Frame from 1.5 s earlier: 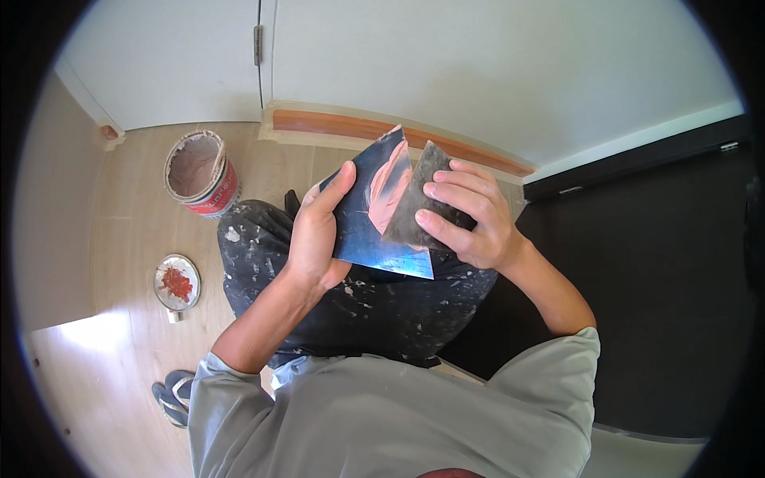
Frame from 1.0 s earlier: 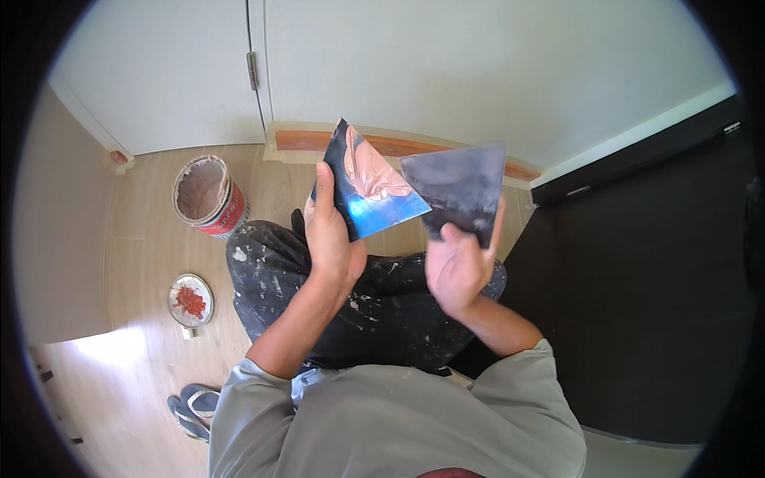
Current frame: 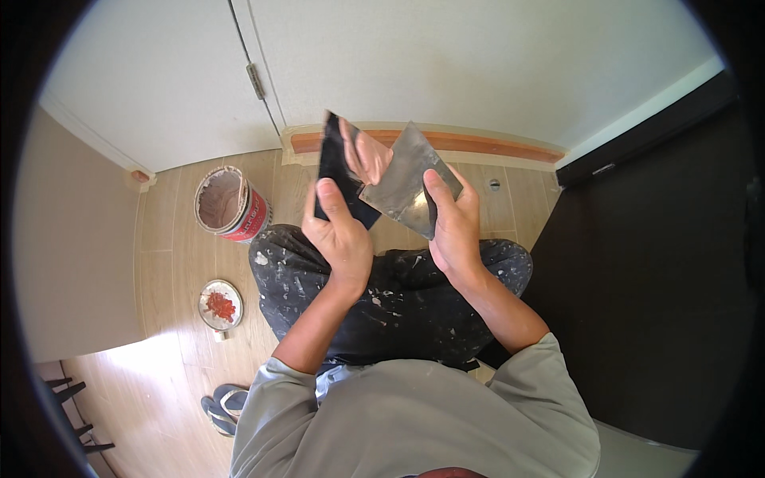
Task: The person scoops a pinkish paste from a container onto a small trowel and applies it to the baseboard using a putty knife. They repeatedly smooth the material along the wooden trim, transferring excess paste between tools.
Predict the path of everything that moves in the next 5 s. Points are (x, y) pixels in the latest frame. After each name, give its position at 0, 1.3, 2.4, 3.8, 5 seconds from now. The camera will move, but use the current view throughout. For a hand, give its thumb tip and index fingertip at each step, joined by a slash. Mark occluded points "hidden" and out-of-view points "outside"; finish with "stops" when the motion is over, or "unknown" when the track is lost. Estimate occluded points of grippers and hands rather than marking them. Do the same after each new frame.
blue steel scraper: (347, 173) (380, 217) (382, 227) (313, 205) (343, 165)
gray metal scraper: (410, 182) (467, 150) (446, 163) (413, 213) (430, 169)
left hand: (325, 178)/(349, 183) (343, 177)/(372, 179) (344, 184)/(379, 184) (299, 231)/(301, 183) (324, 153)/(337, 151)
right hand: (432, 172)/(417, 162) (480, 176)/(452, 162) (466, 192)/(439, 181) (458, 186)/(428, 190) (437, 169)/(435, 167)

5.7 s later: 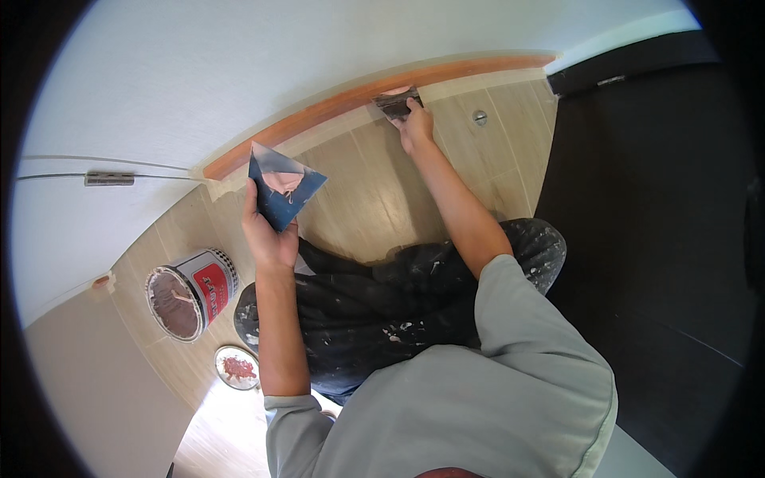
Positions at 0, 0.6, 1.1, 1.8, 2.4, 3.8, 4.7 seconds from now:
blue steel scraper: (282, 186) (285, 187) (283, 188) (282, 191) (309, 180) (373, 382) (210, 314)
gray metal scraper: (399, 103) (408, 96) (430, 100) (448, 95) (472, 103) (526, 356) (470, 92)
left hand: (249, 182)/(264, 169) (252, 182)/(267, 169) (252, 182)/(268, 170) (253, 183)/(268, 172) (271, 170)/(296, 159) (370, 383)/(369, 383) (192, 302)/(198, 289)
right hand: (409, 99)/(402, 96) (418, 87)/(410, 86) (441, 98)/(435, 95) (460, 91)/(453, 87) (484, 109)/(477, 94) (593, 329)/(537, 332) (464, 103)/(462, 99)

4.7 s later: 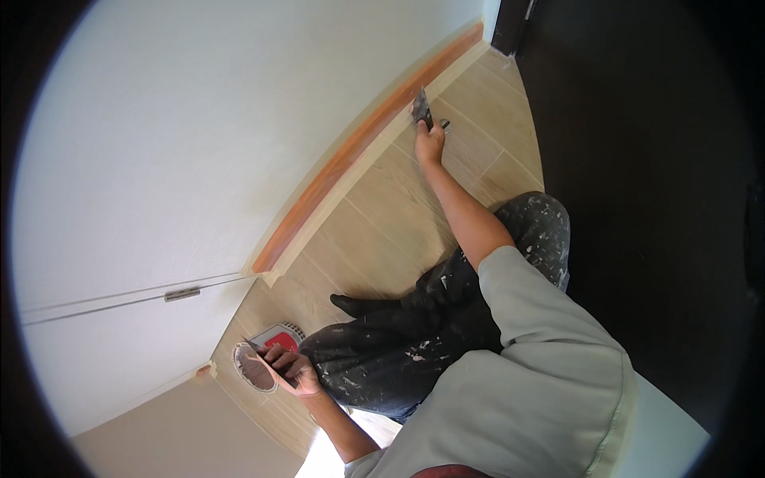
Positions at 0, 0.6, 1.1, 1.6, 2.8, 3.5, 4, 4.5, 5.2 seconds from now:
blue steel scraper: (273, 366) (269, 366) (270, 364) (271, 362) (267, 360) (269, 359) (278, 353) (302, 326) (266, 383)
gray metal scraper: (422, 109) (420, 103) (401, 115) (366, 153) (422, 102) (370, 151) (345, 189) (345, 381) (300, 352)
left hand: (259, 360)/(259, 350) (258, 365)/(257, 351) (258, 362)/(260, 347) (258, 362)/(260, 348) (255, 359)/(258, 344) (258, 361)/(259, 346) (260, 347)/(263, 337) (273, 323)/(292, 309) (270, 416)/(254, 368)
right hand: (422, 122)/(420, 118) (421, 110)/(420, 95) (397, 128)/(403, 111) (363, 171)/(369, 149) (420, 109)/(423, 94) (373, 166)/(374, 144) (347, 202)/(346, 187) (365, 374)/(328, 386) (319, 342)/(296, 346)

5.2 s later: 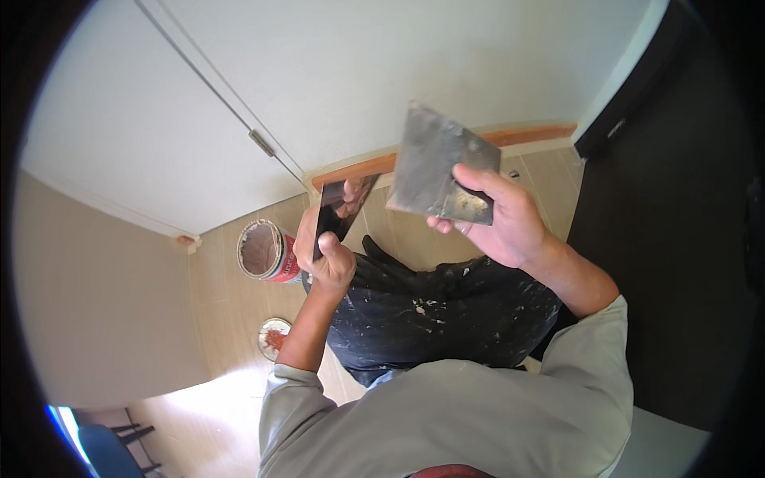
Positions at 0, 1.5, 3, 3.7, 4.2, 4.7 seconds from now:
blue steel scraper: (341, 209) (298, 239) stops
gray metal scraper: (440, 170) (495, 157) (503, 155) (446, 162) (457, 172) (456, 158)
left hand: (325, 233)/(332, 197) (285, 232)/(298, 222) stops
right hand: (466, 164)/(438, 166) (493, 162)/(497, 155) (499, 159)/(506, 153) (438, 173)/(454, 160) (451, 175)/(460, 166) (442, 167)/(460, 160)

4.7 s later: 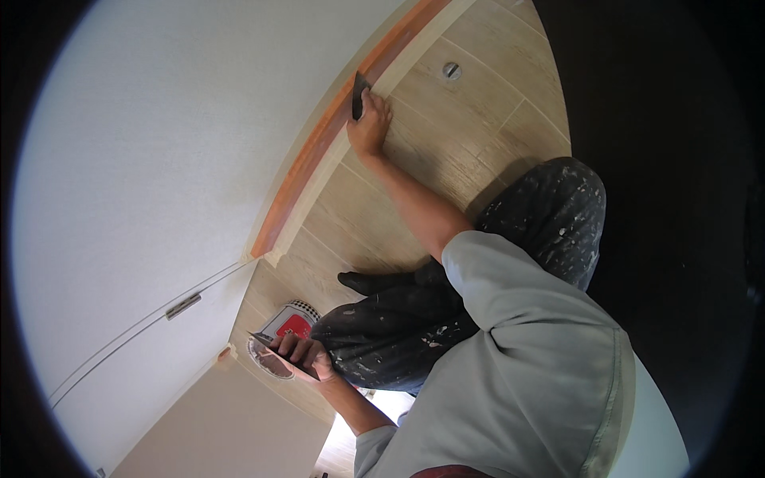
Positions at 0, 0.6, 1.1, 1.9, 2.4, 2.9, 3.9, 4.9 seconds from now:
blue steel scraper: (283, 356) (283, 357) (282, 358) (287, 343) (264, 367) (321, 397) (274, 272) (355, 197)
gray metal scraper: (360, 94) (420, 45) (371, 82) (322, 187) outside (320, 344) (312, 219) outside
left hand: (267, 354)/(270, 347) (269, 357)/(269, 348) (266, 353)/(271, 347) (266, 340)/(271, 334) (258, 378)/(275, 376) (264, 403)/(268, 374) (280, 300)/(262, 258) (327, 179)/(348, 169)
right hand: (354, 117)/(366, 93) (414, 52)/(420, 36) (373, 100)/(377, 74) (322, 194)/(315, 180) (380, 476)/outside (365, 329)/(291, 356) (345, 185)/(308, 208) (470, 9)/(472, 7)

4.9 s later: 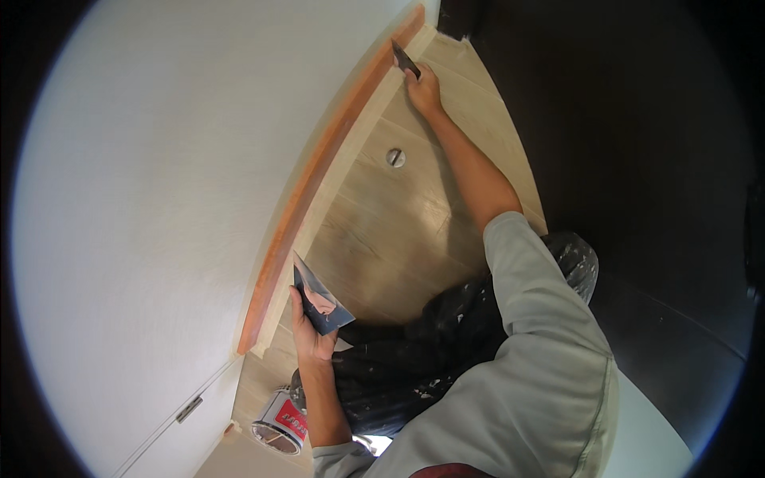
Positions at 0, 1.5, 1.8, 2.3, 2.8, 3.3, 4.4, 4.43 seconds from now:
blue steel scraper: (318, 300) (311, 297) (313, 298) (310, 295) (311, 292) (322, 370) (354, 429) (348, 423)
gray metal scraper: (404, 60) (384, 103) (406, 57) (365, 124) (341, 200) (330, 375) (376, 428) (381, 439)
left hand: (290, 288)/(307, 274) (282, 288)/(298, 276) (283, 287)/(298, 276) (282, 287)/(296, 273) (276, 288)/(294, 269) (270, 366)/(293, 332) (322, 449)/(324, 411) (312, 445)/(319, 407)
right hand: (408, 70)/(410, 66) (384, 115)/(386, 107) (404, 68)/(405, 59) (363, 136)/(362, 112) (349, 213)/(337, 194) (369, 361)/(325, 401) (396, 439)/(367, 417) (400, 449)/(368, 429)

